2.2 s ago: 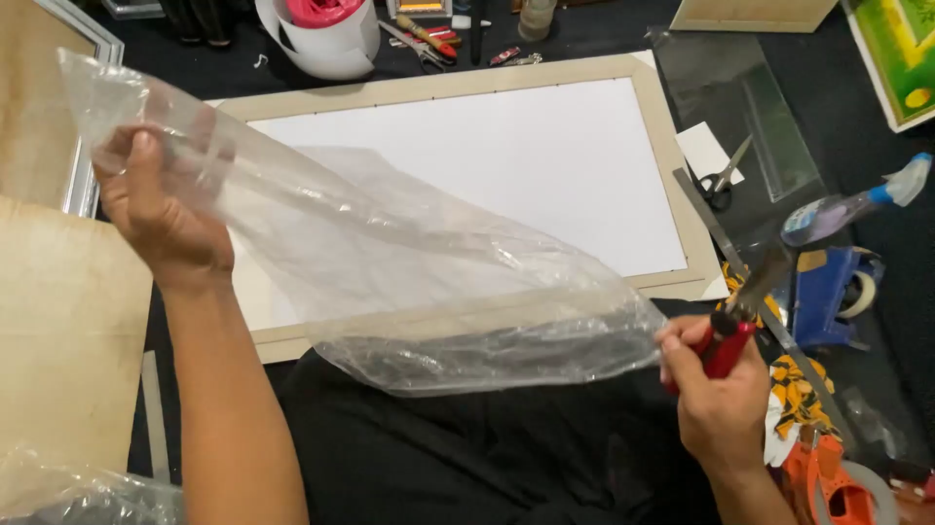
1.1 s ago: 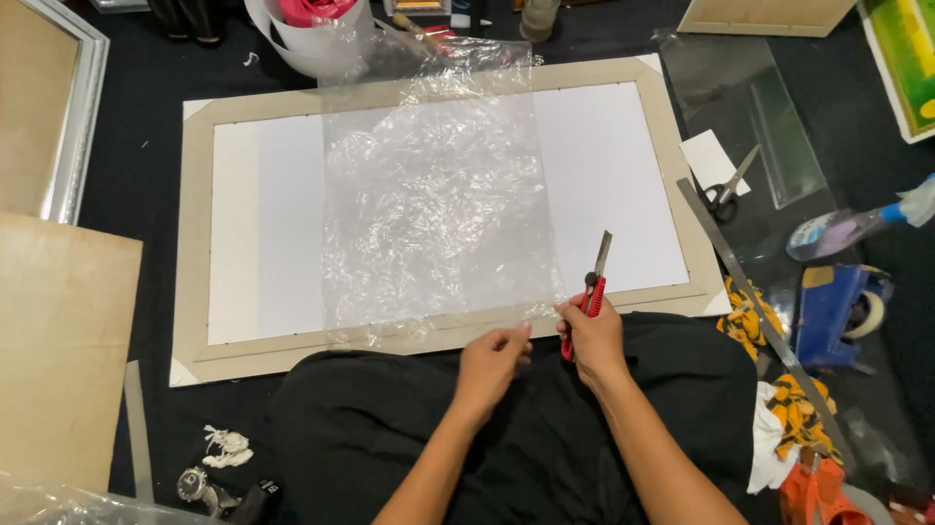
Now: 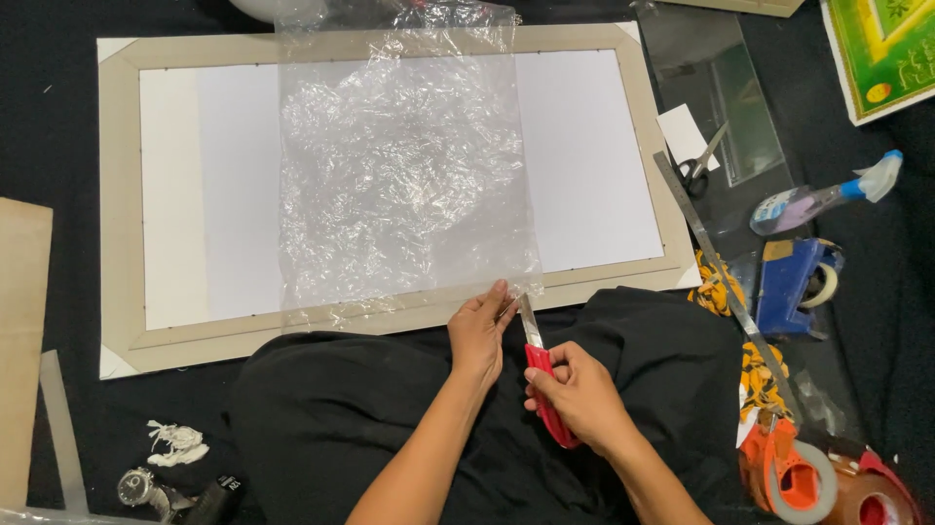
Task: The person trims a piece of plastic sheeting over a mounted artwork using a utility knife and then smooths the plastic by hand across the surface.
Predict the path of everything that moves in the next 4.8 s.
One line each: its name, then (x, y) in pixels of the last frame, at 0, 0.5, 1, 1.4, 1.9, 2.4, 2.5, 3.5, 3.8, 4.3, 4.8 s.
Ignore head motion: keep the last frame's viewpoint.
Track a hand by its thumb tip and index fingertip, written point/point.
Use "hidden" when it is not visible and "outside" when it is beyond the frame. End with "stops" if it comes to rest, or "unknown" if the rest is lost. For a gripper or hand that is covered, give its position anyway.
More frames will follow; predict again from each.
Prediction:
clear plastic sheet: (405, 160) (410, 166) (509, 222) (539, 232) (542, 226) (539, 227) (540, 228) (542, 236) stops
red utility knife: (542, 372) (539, 368) (637, 452) (664, 475) (668, 466) (684, 480) (701, 472) (681, 486) (672, 453) (670, 444) (668, 416)
left hand: (496, 286)/(504, 295) (500, 307)/(501, 315) (595, 389)/(614, 430) (674, 363)/(662, 306) (664, 364)/(642, 308) (665, 367)/(640, 309) (665, 369)/(639, 310) (641, 412)/(638, 408) (645, 415)/(641, 409) (651, 362)/(632, 308) (654, 369)/(632, 309)
right hand: (533, 375)/(539, 370) (530, 363)/(555, 313) (629, 443)/(639, 386) (652, 475)/(673, 419) (659, 475)/(680, 420) (675, 499)/(703, 439) (691, 495)/(726, 434) (674, 503)/(680, 462) (669, 469)/(678, 428) (667, 462)/(675, 423) (665, 428)/(670, 396)

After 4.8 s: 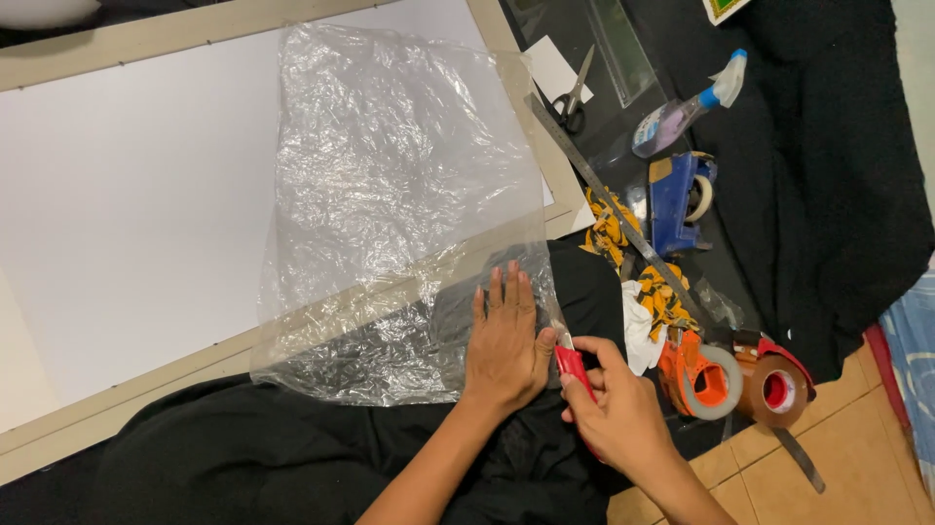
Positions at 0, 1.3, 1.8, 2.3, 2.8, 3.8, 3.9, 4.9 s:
clear plastic sheet: (409, 219) (438, 316) (426, 315) (426, 310) (421, 313) (427, 322) (428, 322) (453, 346)
red utility knife: (573, 372) (620, 469) (622, 446) (620, 440) (610, 421) (594, 375) (597, 382) (620, 441)
left hand: (552, 329)/(522, 273) (563, 407)/(538, 340) (587, 402)/(543, 332) (606, 407)/(555, 322) (613, 434)/(556, 328) (610, 433)/(555, 329) (611, 440)/(557, 333) (588, 358)/(570, 295)
right hand: (571, 385)/(573, 350) (621, 490)/(630, 418) (628, 466)/(620, 394) (620, 463)/(624, 393) (616, 449)/(616, 375) (595, 395)/(595, 333) (598, 401)/(597, 338) (619, 463)/(624, 389)

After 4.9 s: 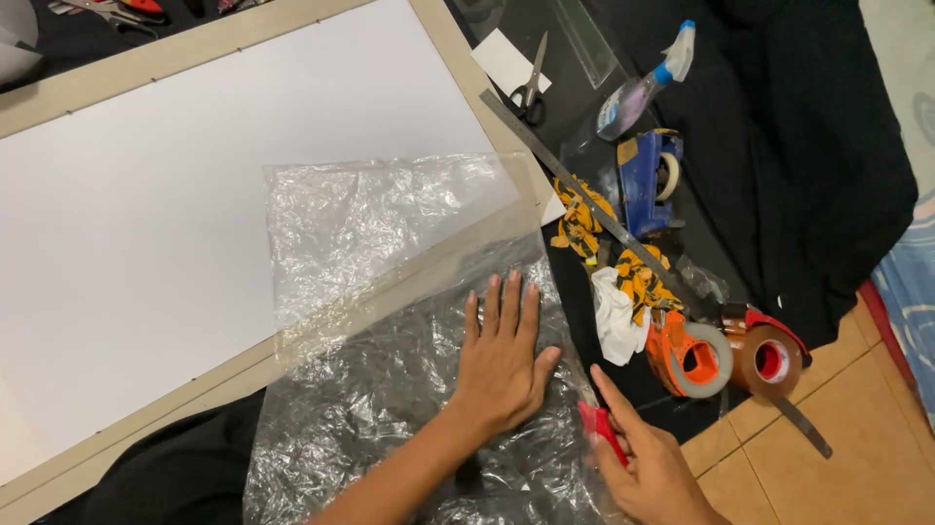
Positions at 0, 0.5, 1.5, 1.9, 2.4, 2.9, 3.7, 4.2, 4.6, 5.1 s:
clear plastic sheet: (416, 350) (416, 348) (420, 352) (424, 359) (425, 359) (426, 354) (432, 344) stops
red utility knife: (599, 426) (599, 415) (605, 413) (609, 425) (610, 408) (591, 388) (598, 376) (595, 365) (591, 345) (587, 331)
left hand: (553, 347)/(529, 285) (584, 369)/(548, 287) (580, 377)/(543, 299) (586, 397)/(545, 307) (593, 434)/(545, 311) (591, 419)/(546, 299) (600, 379)/(555, 280) (600, 391)/(556, 279) (600, 396)/(558, 281) (583, 386)/(541, 278)
right hand: (599, 448)/(599, 373) (598, 440)/(597, 370) (606, 438)/(598, 367) (607, 448)/(601, 374) (610, 426)/(610, 350) (592, 405)/(597, 339) (600, 398)/(602, 326) (594, 378)/(603, 307) (593, 358)/(595, 291) (586, 347)/(583, 283)

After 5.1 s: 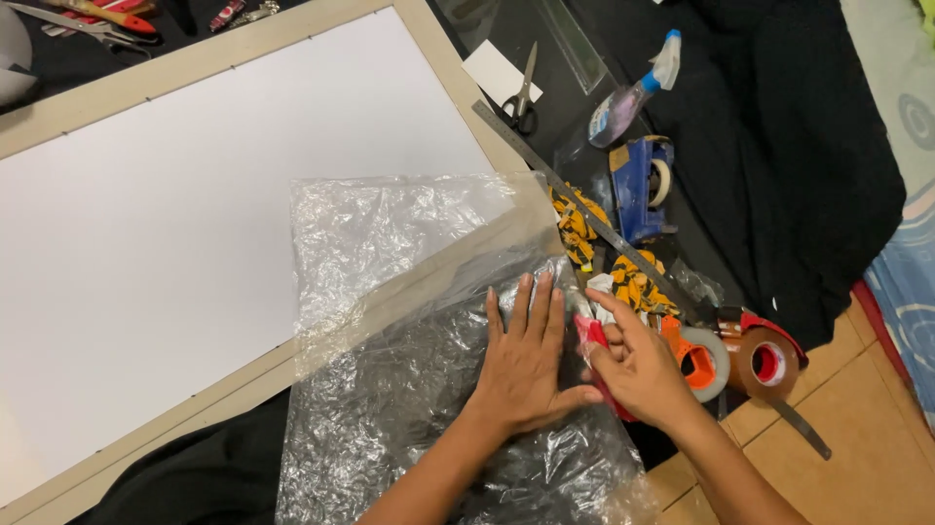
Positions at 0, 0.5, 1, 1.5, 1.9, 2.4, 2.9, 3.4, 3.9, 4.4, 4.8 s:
clear plastic sheet: (446, 362) (449, 360) (454, 366) (440, 393) (453, 379) (460, 381) (458, 383) (459, 380) stops
red utility knife: (595, 340) (627, 392) (632, 391) (611, 477) (638, 484) (657, 460) (617, 417) (606, 405) (592, 387) (598, 378) (591, 346)
left hand: (593, 396)/(548, 288) (362, 372)/(302, 383) outside outside (608, 420)/(555, 424) (589, 407)/(565, 433) (602, 419)/(569, 431) (586, 360)/(547, 281) (598, 376)/(551, 284) (601, 396)/(554, 287) (601, 402)/(556, 287)
right hand: (594, 356)/(589, 292) (594, 415)/(619, 343) (604, 406)/(630, 344) (593, 513)/(607, 438) (641, 500)/(643, 447) (660, 472)/(636, 431) (617, 427)/(605, 385) (607, 405)/(601, 392) (594, 388)/(585, 370) (596, 376)/(591, 365) (585, 338)/(587, 333)

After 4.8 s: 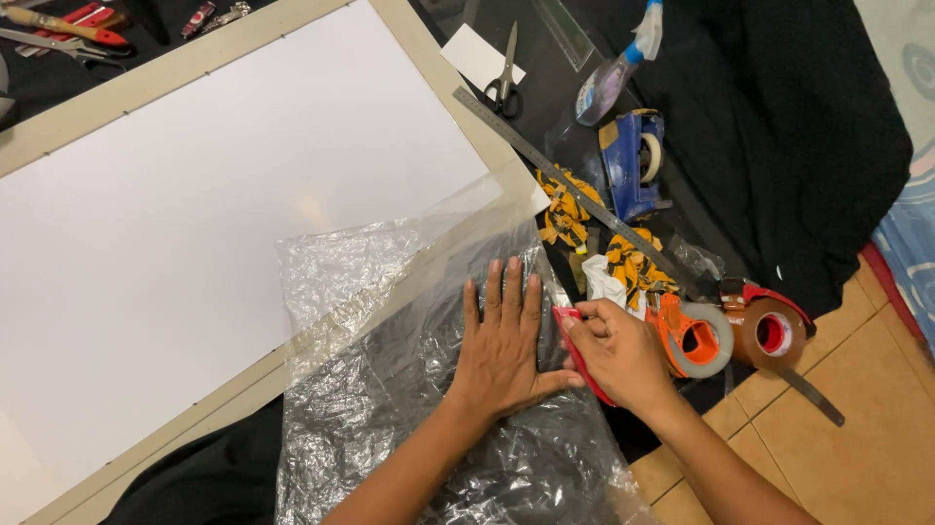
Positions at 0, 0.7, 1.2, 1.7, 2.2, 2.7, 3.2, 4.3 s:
red utility knife: (573, 331) (576, 361) (589, 413) (580, 388) (570, 390) (559, 397) (588, 451) (587, 408)
left hand: (584, 388)/(532, 274) (563, 338)/(537, 280) (583, 438)/(556, 363) (539, 410)/(542, 368) (502, 242)/(548, 190) (515, 271)/(526, 229) (553, 320)/(553, 268) (559, 331)/(546, 267)
right hand: (566, 323)/(570, 318) (573, 357)/(574, 295) (593, 431)/(590, 374) (580, 395)/(573, 340) (570, 389)/(566, 351) (556, 400)/(557, 359) (591, 454)/(581, 412) (585, 417)/(606, 396)

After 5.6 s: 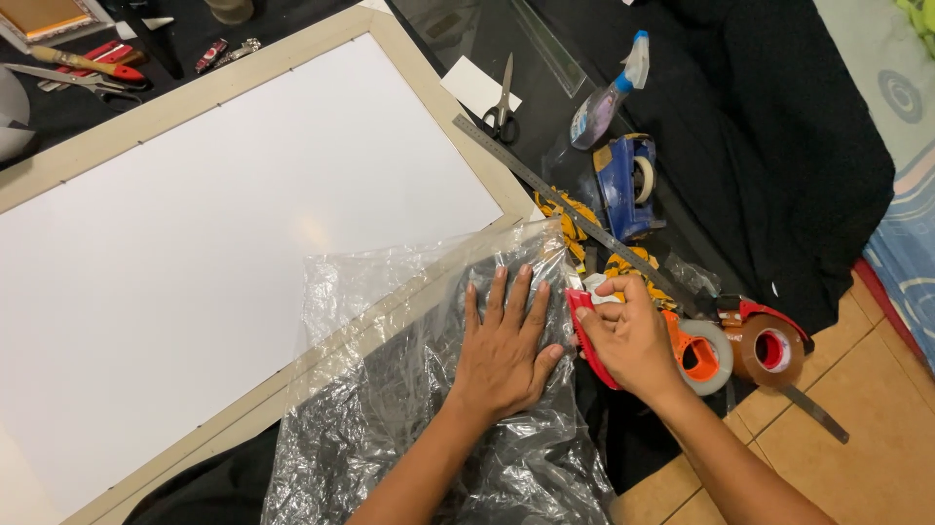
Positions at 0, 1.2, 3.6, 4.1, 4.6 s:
clear plastic sheet: (438, 391) (432, 400) (368, 440) (340, 430) (228, 464)
red utility knife: (583, 314) (767, 171) (585, 255) (619, 323) (576, 374)
right hand: (585, 310)/(601, 295) (768, 164)/(775, 116) (556, 284)/(572, 283) (585, 346)/(612, 336) (536, 406)/(566, 393)

